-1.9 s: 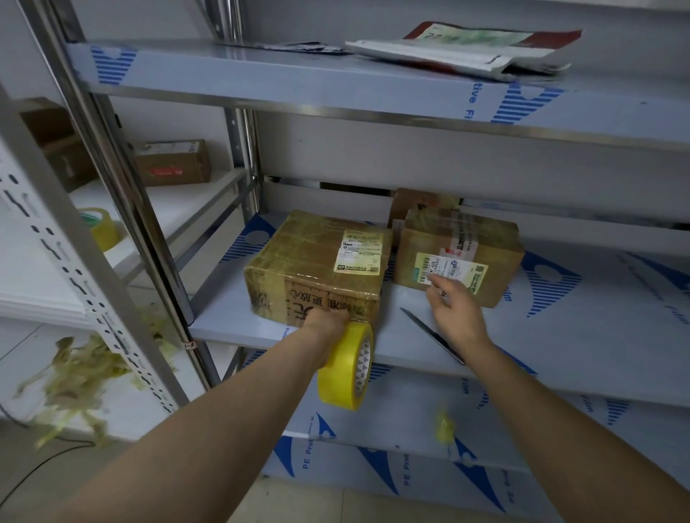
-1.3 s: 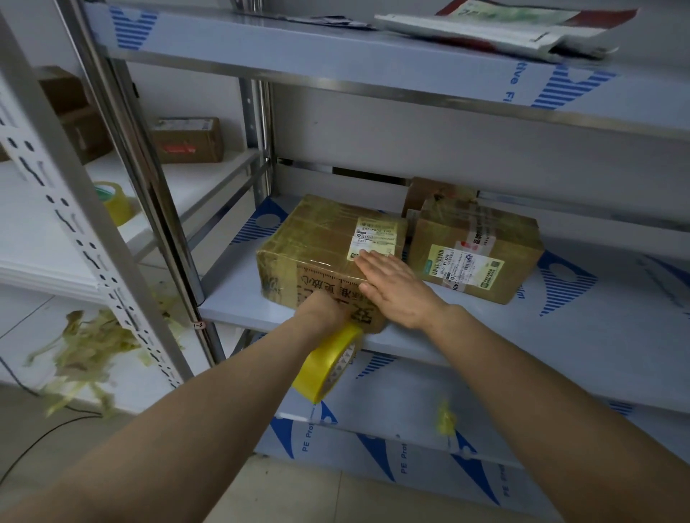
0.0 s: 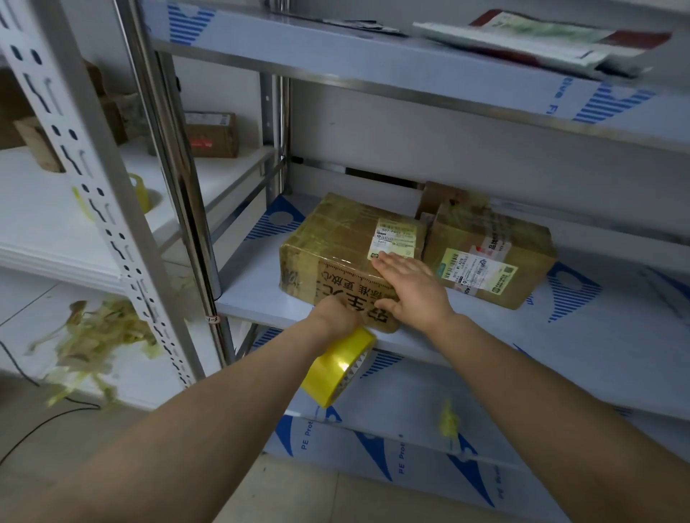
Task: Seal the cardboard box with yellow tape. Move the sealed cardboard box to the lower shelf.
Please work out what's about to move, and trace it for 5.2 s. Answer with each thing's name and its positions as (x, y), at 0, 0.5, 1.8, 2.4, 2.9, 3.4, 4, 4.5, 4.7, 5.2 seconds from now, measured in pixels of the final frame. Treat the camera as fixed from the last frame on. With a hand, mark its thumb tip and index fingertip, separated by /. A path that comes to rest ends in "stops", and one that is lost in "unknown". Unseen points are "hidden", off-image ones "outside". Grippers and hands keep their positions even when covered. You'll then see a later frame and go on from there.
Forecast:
yellow tape roll: (339, 366) (338, 363) (477, 356) (558, 331) (564, 325) (566, 329) (565, 330) (566, 332) (578, 326) (589, 335)
left hand: (356, 314)/(356, 313) (356, 313)/(357, 309) (499, 320)/(501, 314) (587, 293)/(585, 298) (584, 293)/(590, 298) (578, 301)/(560, 295) (580, 286)/(569, 287) (570, 290)/(568, 297) (559, 274)/(552, 271) (473, 235)/(480, 236)
right hand: (373, 299)/(372, 250) (392, 309)/(374, 253) (528, 314)/(523, 318) (600, 296)/(616, 278) (586, 295)/(584, 286) (594, 293)/(583, 290) (586, 298)/(589, 304) (578, 294)/(587, 289) (563, 313)/(569, 308) (534, 316)/(541, 297)

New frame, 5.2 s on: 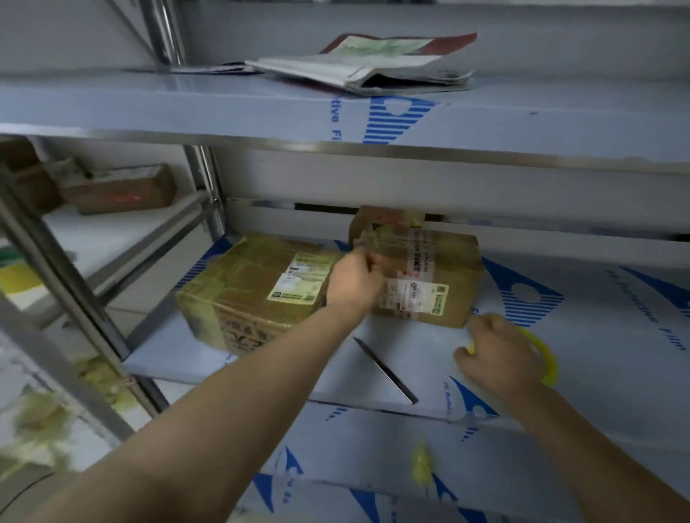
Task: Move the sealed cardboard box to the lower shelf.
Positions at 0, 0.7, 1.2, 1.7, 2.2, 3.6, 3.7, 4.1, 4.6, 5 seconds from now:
yellow tape roll: (523, 359) (509, 355) stops
large cardboard box with black Chinese print: (259, 293) (280, 302) (294, 311) (287, 305) (290, 301) (582, 374) (663, 422) outside outside (689, 308)
left hand: (373, 263)/(382, 263) (235, 258)/(225, 275) (267, 249)/(269, 234) (238, 268)/(223, 256) (221, 267)/(216, 256) (493, 352)/(536, 384) (645, 401)/(664, 430) outside outside outside
right hand: (459, 344)/(470, 320) (314, 268)/(341, 269) (308, 259)/(335, 248) (295, 288)/(321, 270) (284, 291)/(295, 284) outside outside unknown

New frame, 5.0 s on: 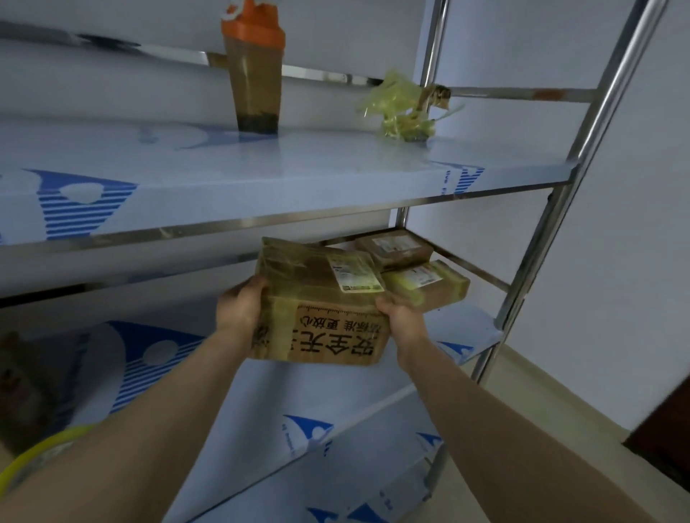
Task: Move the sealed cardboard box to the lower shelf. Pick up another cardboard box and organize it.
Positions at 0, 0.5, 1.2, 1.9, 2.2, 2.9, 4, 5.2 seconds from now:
large cardboard box with black Chinese print: (321, 302) (317, 293) (314, 289) (321, 281) (315, 280) stops
left hand: (264, 277)/(268, 295) (297, 286)/(306, 291) (328, 289)/(307, 284) (329, 295)/(303, 269) (306, 315)/(281, 290) outside outside outside
right hand: (375, 301)/(378, 294) (380, 276)/(374, 269) (381, 280)/(371, 266) (371, 280)/(355, 263) (327, 308)/(311, 296) outside outside outside

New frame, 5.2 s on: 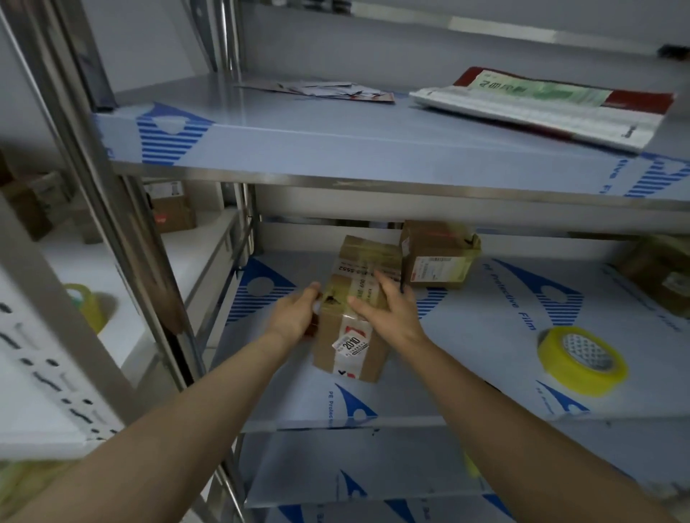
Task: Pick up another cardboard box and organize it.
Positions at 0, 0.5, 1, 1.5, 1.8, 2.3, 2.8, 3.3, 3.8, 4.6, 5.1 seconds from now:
medium cardboard box with white printed tape: (357, 307) (361, 314) (357, 296) (365, 277) (372, 293) (381, 291) (375, 304) (352, 289) (348, 336) stops
left hand: (317, 280)/(322, 301) (360, 299)/(326, 300) (335, 259)/(342, 295) (294, 251)/(303, 270) (281, 259)/(298, 260) (295, 246)/(307, 258) (311, 262)/(330, 288) (284, 253)/(308, 294) (305, 310)/(298, 307) (380, 297)/(366, 270) (381, 299)/(367, 271)
right hand: (346, 298)/(367, 269) (410, 314)/(396, 310) (437, 318)/(447, 292) (382, 346)/(443, 252) (401, 373)/(439, 285) (440, 291)/(439, 270) (484, 287)/(428, 307) (428, 334)/(417, 317) (412, 343)/(402, 333) (405, 310)/(401, 296) (405, 311)/(398, 301)

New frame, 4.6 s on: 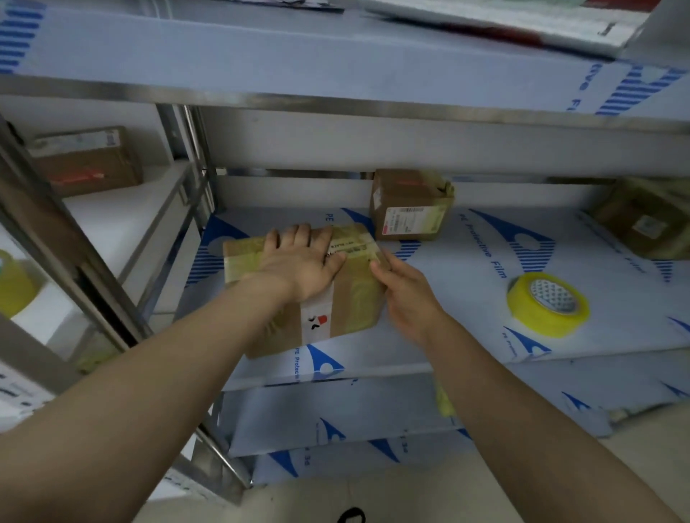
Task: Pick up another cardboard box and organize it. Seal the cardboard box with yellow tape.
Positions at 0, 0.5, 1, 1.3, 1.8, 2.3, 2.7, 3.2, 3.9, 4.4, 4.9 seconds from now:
left hand: (342, 250)/(329, 222) (342, 252)/(329, 223) (342, 250)/(328, 223) (343, 251)/(328, 222) (341, 250)/(328, 223) (342, 251)/(329, 223) (342, 251)/(328, 223) (342, 252)/(328, 224) (345, 251)/(329, 223) (400, 234)/(390, 214) (476, 271)/(474, 251)
right hand: (368, 262)/(364, 248) (369, 263)/(361, 254) (365, 247)/(357, 254) (363, 260)/(359, 251) (361, 255)/(356, 251) (363, 262)/(359, 249) (363, 254)/(357, 250) (353, 263)/(356, 250) (371, 253)/(359, 251) (465, 284)/(463, 275) (544, 327)/(544, 301)

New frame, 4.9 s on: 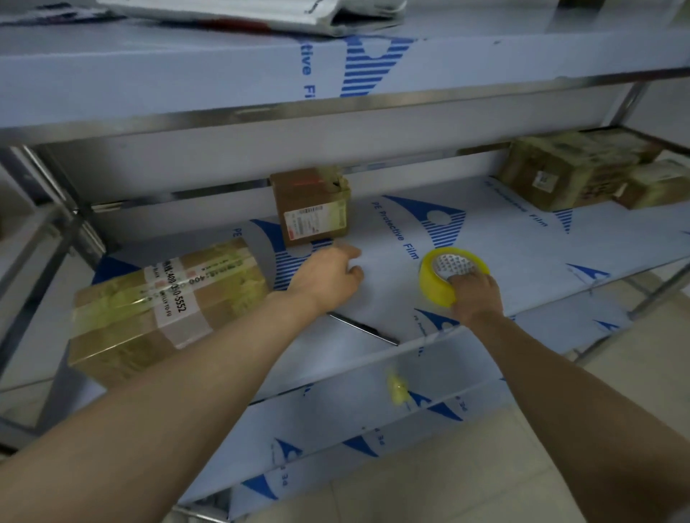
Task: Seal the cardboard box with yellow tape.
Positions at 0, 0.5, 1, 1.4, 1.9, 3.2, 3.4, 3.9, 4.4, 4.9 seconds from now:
yellow tape roll: (453, 276) (406, 261) (320, 277) (254, 282) (261, 302) (250, 323) (252, 324) (247, 333) (250, 335) (254, 333)
left hand: (357, 264)/(357, 244) (395, 262)/(373, 218) (303, 218)/(304, 223) (221, 191)/(212, 203) (221, 212)/(203, 222) (253, 221)/(234, 243) (248, 224)/(237, 247) (253, 230)/(240, 250) (251, 214)/(230, 248) (241, 217)/(227, 245)
right hand: (452, 301)/(450, 274) (398, 289)/(399, 268) (298, 257)/(306, 259) (234, 248)/(245, 261) (252, 266)/(260, 278) (247, 279)/(252, 309) (247, 283)/(252, 316) (252, 293)/(245, 319) (259, 295)/(250, 325) (259, 296)/(256, 326)

